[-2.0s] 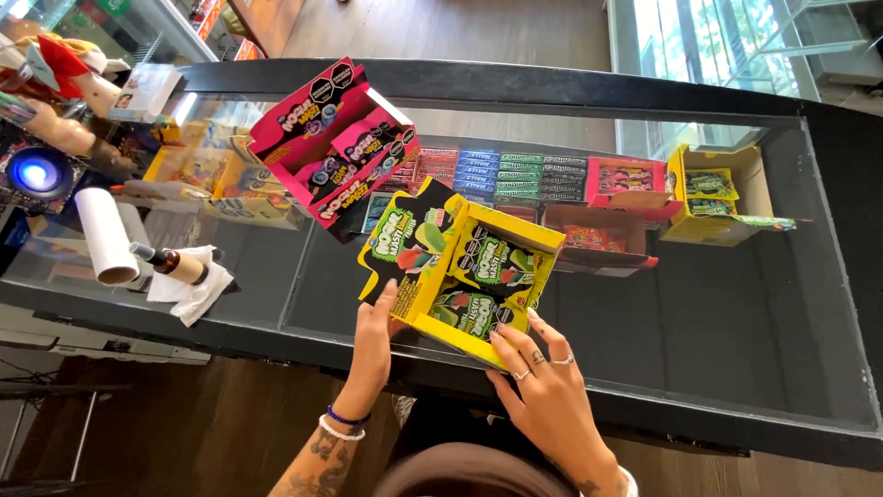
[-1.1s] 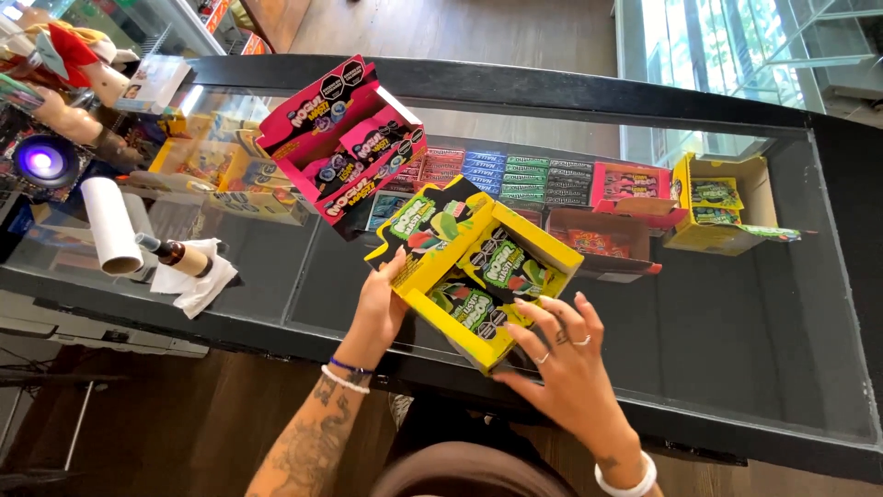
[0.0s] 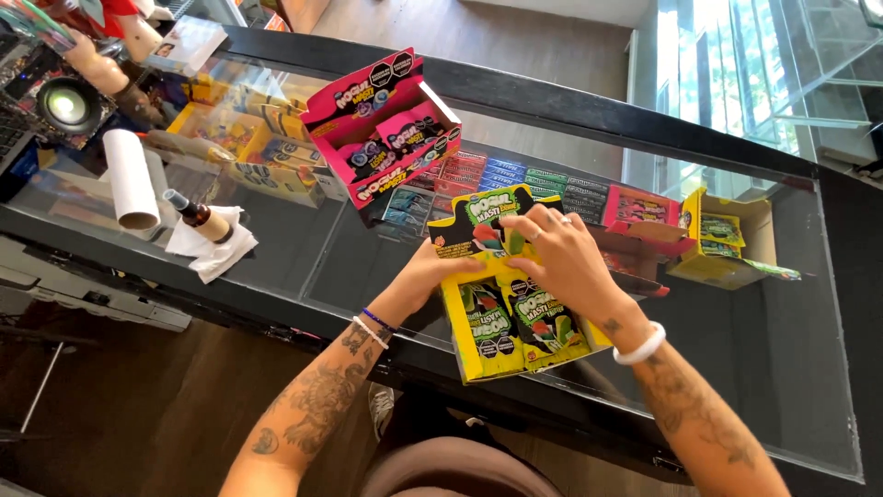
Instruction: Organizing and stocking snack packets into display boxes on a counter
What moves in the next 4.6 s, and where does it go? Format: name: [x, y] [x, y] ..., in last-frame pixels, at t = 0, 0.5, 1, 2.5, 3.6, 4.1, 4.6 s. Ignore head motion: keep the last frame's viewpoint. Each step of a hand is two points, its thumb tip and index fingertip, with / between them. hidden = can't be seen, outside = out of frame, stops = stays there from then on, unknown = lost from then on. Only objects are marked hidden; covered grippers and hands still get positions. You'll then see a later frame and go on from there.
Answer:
right hand: [507, 266]/[504, 228] [505, 264]/[510, 235] [505, 262]/[510, 249] [516, 242]/[514, 241] [519, 241]/[537, 233] stops

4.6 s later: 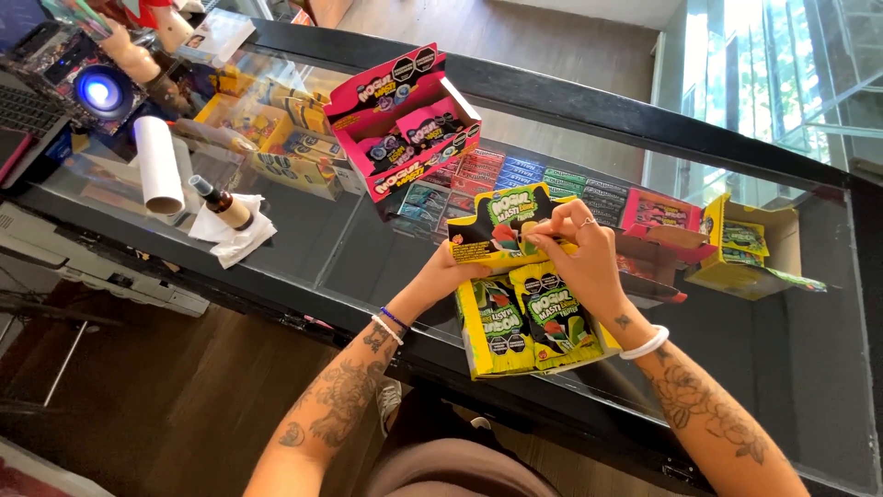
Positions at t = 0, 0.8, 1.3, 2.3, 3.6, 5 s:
right hand: [530, 237]/[551, 229] [530, 235]/[547, 229] [534, 232]/[554, 230] [534, 233]/[549, 238] [533, 234]/[539, 243] [515, 273]/[504, 235]

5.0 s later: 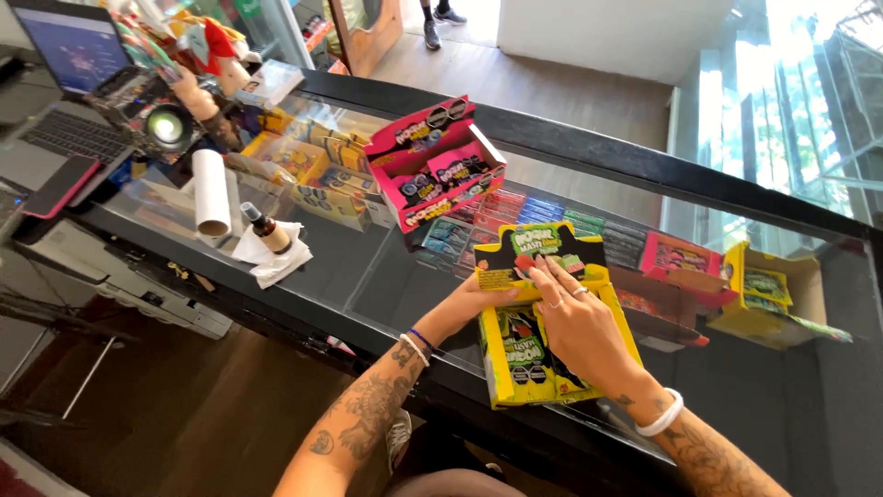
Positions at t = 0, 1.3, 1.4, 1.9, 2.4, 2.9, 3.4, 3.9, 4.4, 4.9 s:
left hand: [523, 295]/[527, 272] [530, 287]/[540, 270] [532, 286]/[543, 269] [535, 287]/[545, 272] [532, 286]/[545, 272] [532, 285]/[547, 268] [535, 283]/[546, 272] [539, 284]/[547, 270] [536, 274]/[546, 259] [537, 275]/[547, 260]
right hand: [539, 303]/[529, 266] [560, 265]/[563, 260] [564, 266]/[566, 261] [560, 270]/[564, 264] [559, 265]/[563, 259] [566, 261]/[568, 257] [566, 262]/[566, 259] [563, 264]/[573, 264] [574, 281]/[580, 279] [554, 260]/[565, 253]

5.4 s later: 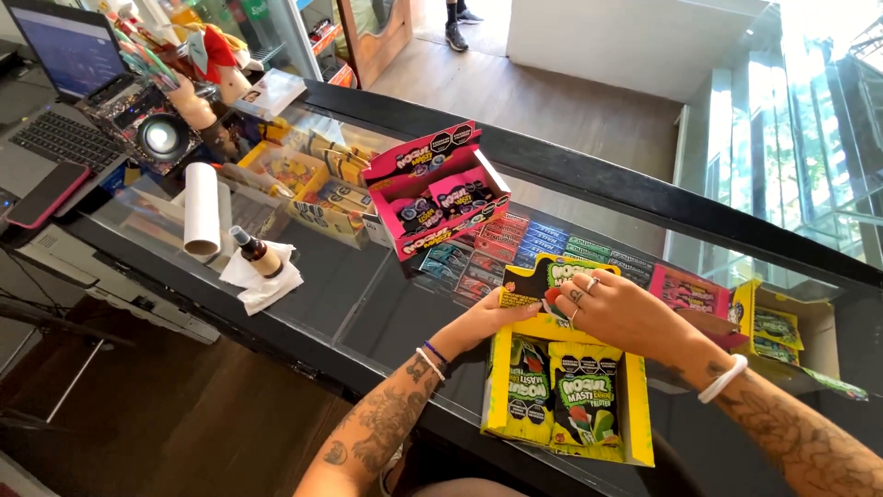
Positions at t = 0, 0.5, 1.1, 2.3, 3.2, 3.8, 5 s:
yellow Mogul candy display box with black header flap: [567, 358] [566, 358] [568, 357] [574, 350] [571, 352] [570, 350] [564, 331]
left hand: [541, 312]/[553, 297] [537, 304]/[550, 298] [540, 304]/[547, 302] [541, 304]/[554, 292] [534, 302]/[547, 303] [540, 301]/[554, 299] [527, 289]/[537, 287]
right hand: [567, 307]/[566, 302] [572, 310]/[572, 308] [577, 318]/[583, 316] [575, 302]/[568, 301] [581, 319]/[584, 321] [586, 330]/[588, 334] [612, 368]/[611, 365]

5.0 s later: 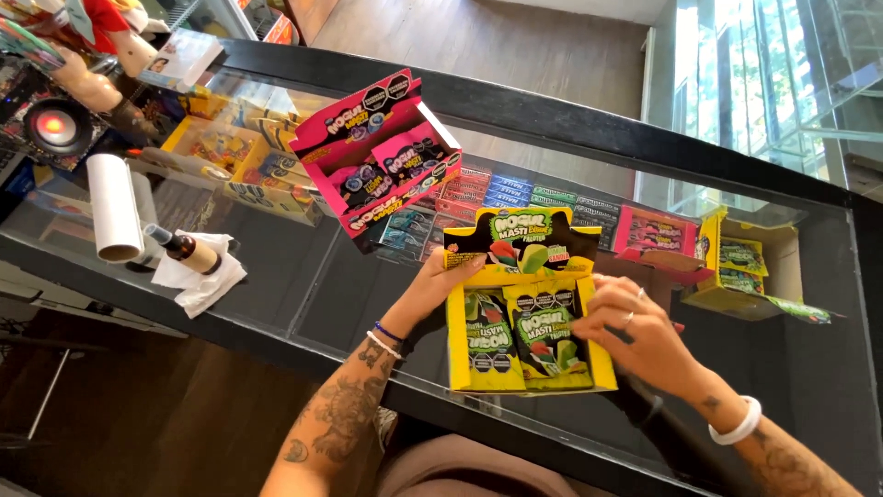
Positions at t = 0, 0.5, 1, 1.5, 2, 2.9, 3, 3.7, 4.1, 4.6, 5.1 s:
left hand: [483, 260]/[495, 256] [492, 274]/[496, 275] [493, 275]/[505, 263] [479, 280]/[497, 253] [502, 291]/[498, 263] [502, 285]/[475, 258] [502, 287]/[476, 259] [491, 285]/[490, 252] [504, 294]/[499, 263] [510, 281]/[506, 257] [504, 285]/[503, 263]
right hand: [575, 333]/[575, 330] [524, 296]/[516, 288] [509, 296]/[507, 277] [506, 289]/[510, 252] [504, 286]/[505, 265] [499, 274]/[501, 272] [497, 275]/[504, 264] [495, 280]/[530, 281] [604, 248]/[625, 280] [544, 284]/[622, 229] [529, 267]/[595, 206]

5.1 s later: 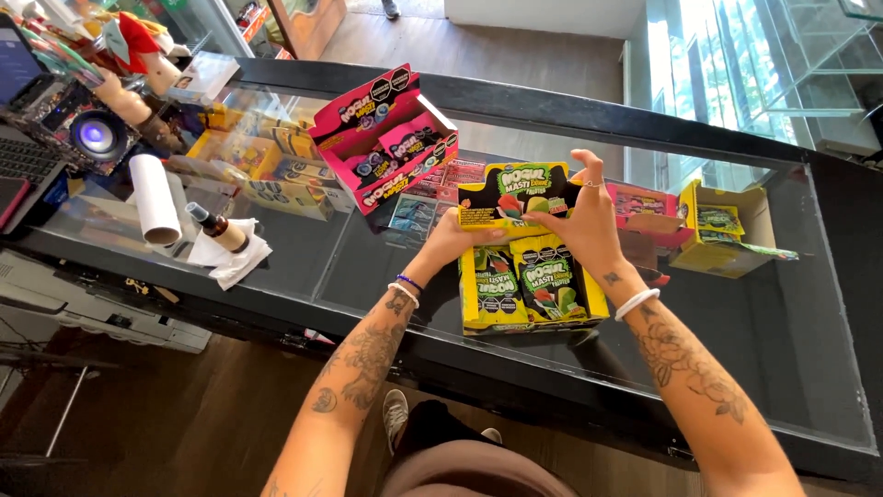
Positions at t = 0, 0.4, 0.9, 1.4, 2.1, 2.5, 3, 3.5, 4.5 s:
left hand: [503, 239]/[500, 222] [504, 220]/[506, 206] [501, 224]/[512, 213] stops
right hand: [523, 216]/[574, 155] [540, 228]/[559, 169] [528, 225]/[532, 215] [532, 222]/[537, 212] [546, 226]/[554, 221] [544, 240]/[522, 221] [553, 256]/[528, 222] [550, 253]/[533, 224] [542, 232]/[549, 223]

